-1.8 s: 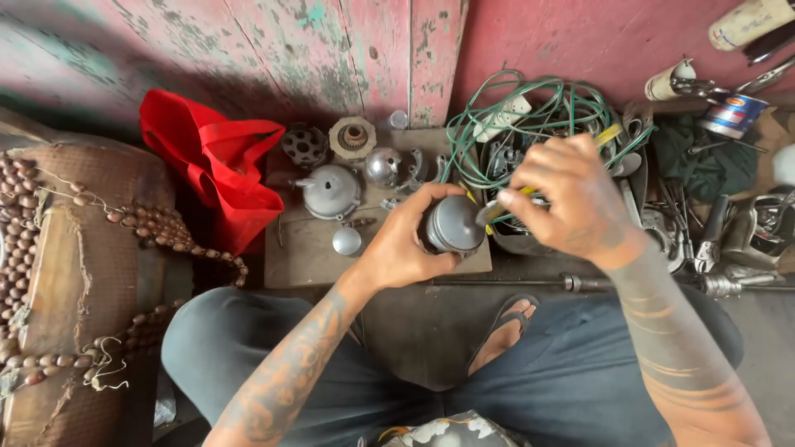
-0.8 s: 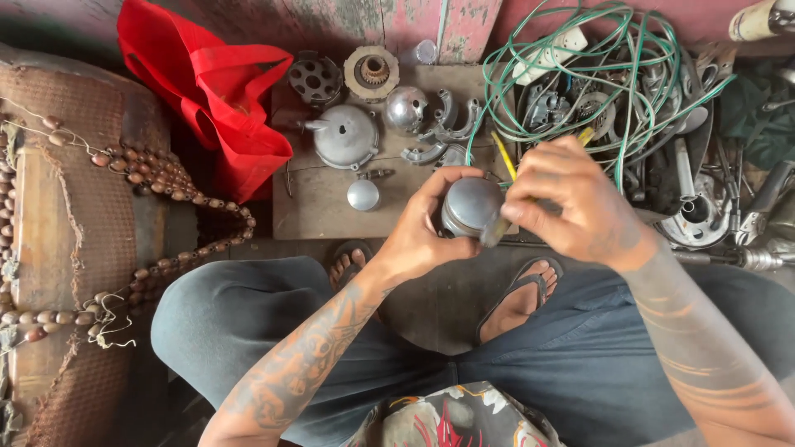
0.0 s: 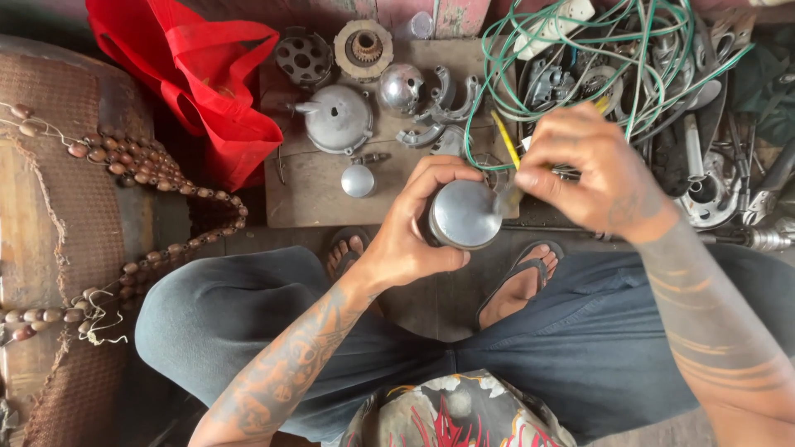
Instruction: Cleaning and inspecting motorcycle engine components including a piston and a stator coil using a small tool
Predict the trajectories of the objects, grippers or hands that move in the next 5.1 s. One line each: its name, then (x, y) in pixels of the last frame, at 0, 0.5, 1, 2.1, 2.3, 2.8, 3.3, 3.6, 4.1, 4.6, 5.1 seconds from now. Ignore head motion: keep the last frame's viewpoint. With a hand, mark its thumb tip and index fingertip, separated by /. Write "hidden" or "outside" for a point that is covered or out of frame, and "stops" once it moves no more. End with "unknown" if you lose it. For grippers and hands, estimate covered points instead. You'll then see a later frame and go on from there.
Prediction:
silver metal piston: (463, 215) (470, 217) (475, 226) (483, 240) (481, 238) (475, 230) (476, 217) (477, 213) (473, 209) (470, 206) (467, 207)
yellow toothbrush: (549, 159) (546, 169) (541, 188) (562, 163) (553, 168) (538, 198) (571, 161) (576, 154) (549, 197) (574, 156) (551, 181)
left hand: (462, 255)/(477, 179) (458, 249)/(480, 178) (469, 254)/(472, 193) (469, 267)/(496, 205) (470, 267)/(497, 205) (475, 264)/(493, 197) (478, 252)/(480, 181) (478, 250)/(477, 178) (470, 247)/(480, 169) (466, 246)/(473, 167) (466, 247)/(471, 170)
right hand: (514, 179)/(523, 185) (512, 190)/(519, 196) (510, 214)/(516, 209) (516, 191)/(532, 174) (511, 202)/(524, 180) (499, 234)/(507, 199) (526, 191)/(538, 160) (530, 179)/(546, 150) (505, 232)/(516, 200) (530, 178)/(548, 161) (510, 209)/(524, 191)

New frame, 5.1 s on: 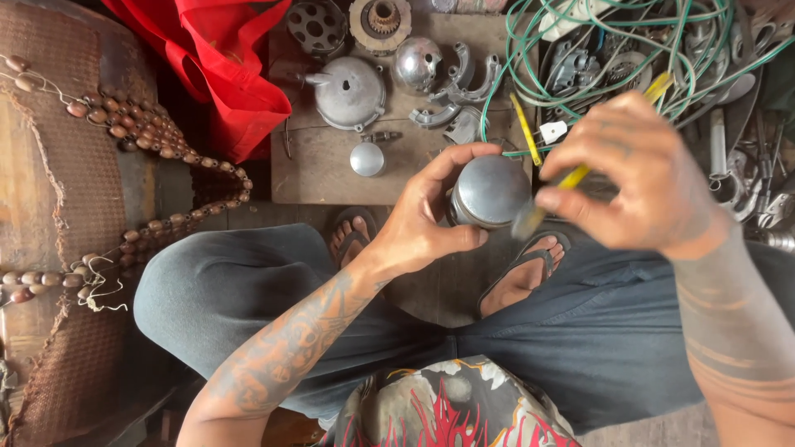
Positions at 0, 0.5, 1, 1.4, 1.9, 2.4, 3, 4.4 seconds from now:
silver metal piston: (488, 192) (487, 195) (488, 199) (489, 207) (503, 224) (491, 214) (492, 211) (493, 207)
yellow toothbrush: (583, 169) (575, 174) (594, 143) (582, 162) (575, 165) (555, 190) (578, 164) (573, 189)
left hand: (484, 234)/(496, 152) (480, 236)/(495, 155) (481, 238)/(498, 161) (480, 241)/(493, 170) (492, 249)/(515, 187) (503, 240)/(502, 176) (489, 244)/(495, 166) (495, 248)/(501, 169)
right hand: (536, 197)/(551, 178) (526, 200)/(542, 190) (543, 164)/(561, 153) (535, 184)/(550, 176) (524, 190)/(545, 180) (505, 222)/(527, 204) (532, 187)/(544, 174) (520, 221)/(540, 200)

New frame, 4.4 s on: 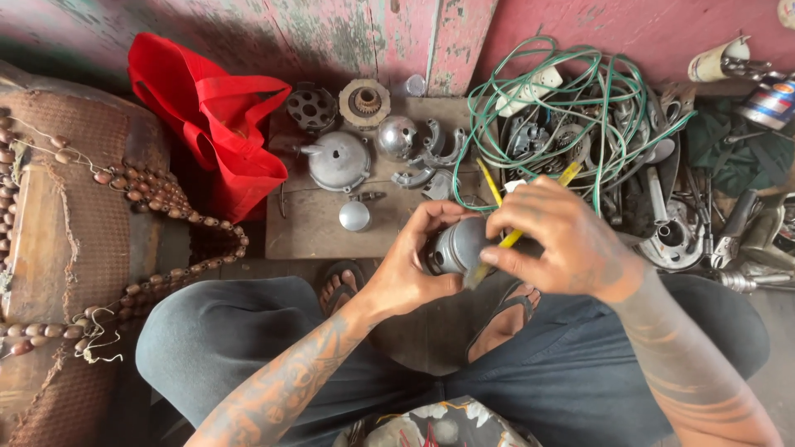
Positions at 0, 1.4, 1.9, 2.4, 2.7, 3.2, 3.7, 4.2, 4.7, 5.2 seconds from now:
silver metal piston: (460, 246) (459, 235) (460, 242) (463, 247) (462, 249) (456, 254) (459, 256) (462, 260) stops
yellow toothbrush: (519, 227) (543, 191) (514, 227) (533, 200) (530, 195) (513, 226) (526, 205) (523, 216) (520, 226) (533, 203)
left hand: (464, 281)/(463, 214) (456, 270)/(452, 204) (461, 277)/(458, 210) (462, 277)/(463, 212) (463, 280)/(464, 216) (463, 284)/(467, 224) (464, 285)/(466, 223) (464, 287)/(471, 227) stops
right hand: (481, 255)/(496, 238) (507, 204)/(521, 197) (478, 250)/(490, 234) (490, 219)/(507, 215) (490, 213)/(506, 209) (480, 250)/(491, 237) (489, 221)/(505, 218) (483, 238)/(500, 231) (487, 244)/(498, 239) (498, 221)/(512, 217)

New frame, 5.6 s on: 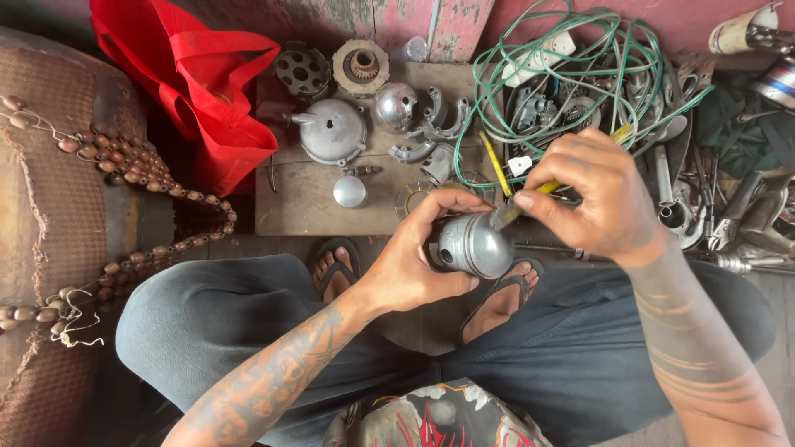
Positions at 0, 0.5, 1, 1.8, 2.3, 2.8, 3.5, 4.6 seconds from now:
silver metal piston: (473, 245) (465, 246) (473, 246) (463, 227) (466, 230) (475, 251) (478, 259) (478, 266)
yellow toothbrush: (555, 181) (534, 223) (560, 180) (534, 222) (552, 191) (539, 213) (546, 202) (546, 214)
left hand: (474, 278)/(476, 207) (476, 281)/(479, 210) (471, 287)/(474, 205) (458, 270)/(457, 187) (464, 266)/(465, 198) (477, 290)/(483, 221) (478, 294)/(488, 229) (478, 300)/(489, 238)
right hand: (512, 197)/(532, 196) (495, 248)/(513, 240) (520, 195)/(535, 198) (499, 244)/(513, 239) (513, 207)/(528, 208) (499, 237)/(516, 233) (507, 221)/(525, 223) (507, 234)/(529, 237)

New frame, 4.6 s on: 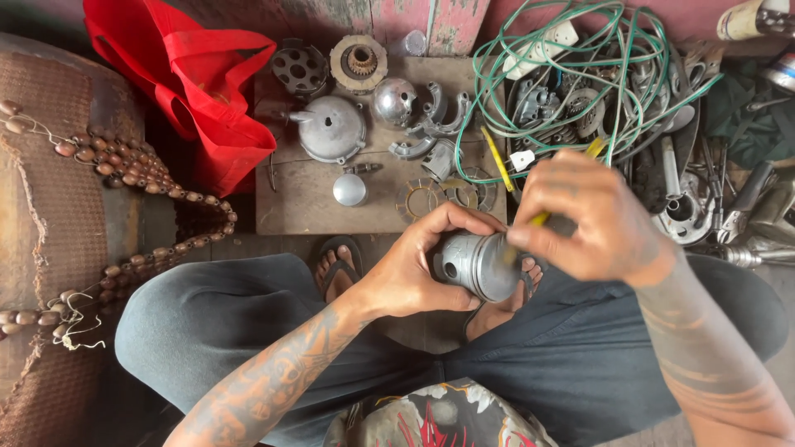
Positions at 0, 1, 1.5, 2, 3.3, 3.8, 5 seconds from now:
silver metal piston: (477, 264) (468, 259) (461, 239) (460, 232) (471, 251) (472, 255) (466, 247)
yellow toothbrush: (547, 210) (540, 229) (555, 192) (541, 224) (552, 207) (546, 213) (565, 190)
left hand: (477, 299)/(488, 236) (461, 301)/(467, 227) (451, 283)/(450, 207) (458, 276)/(455, 204) (474, 292)/(476, 223) (476, 293)/(481, 227) (459, 290)/(458, 214)
right hand: (507, 232)/(530, 234) (512, 250)/(525, 246) (521, 208)/(535, 209) (500, 251)/(516, 237) (503, 231)/(530, 226) (503, 243)/(520, 238) (524, 204)/(541, 202)

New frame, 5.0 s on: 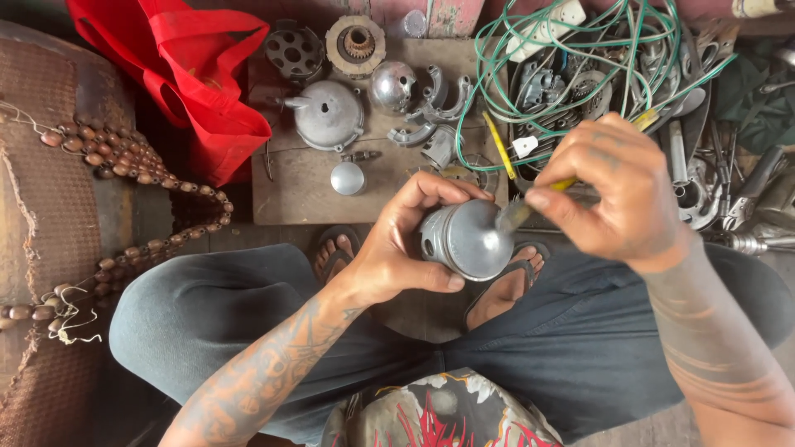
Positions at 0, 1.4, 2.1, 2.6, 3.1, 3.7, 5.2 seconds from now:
silver metal piston: (466, 240) (452, 202) (449, 207) (458, 209) (457, 206) (464, 210) (469, 227)
yellow toothbrush: (570, 179) (539, 178) (547, 193) (559, 182) (580, 168) (576, 175) (621, 183)
left hand: (458, 284)/(457, 206) (423, 207)/(447, 159) (442, 218)/(462, 156) (438, 209)/(446, 163) (459, 222)/(447, 154) (485, 257)/(460, 157) (492, 269)/(473, 177)
right hand: (527, 194)/(545, 191) (527, 192)/(514, 169) (513, 211)/(511, 193) (526, 191)/(527, 178) (533, 183)/(539, 169) (514, 200)/(520, 189) (549, 196)/(552, 193)

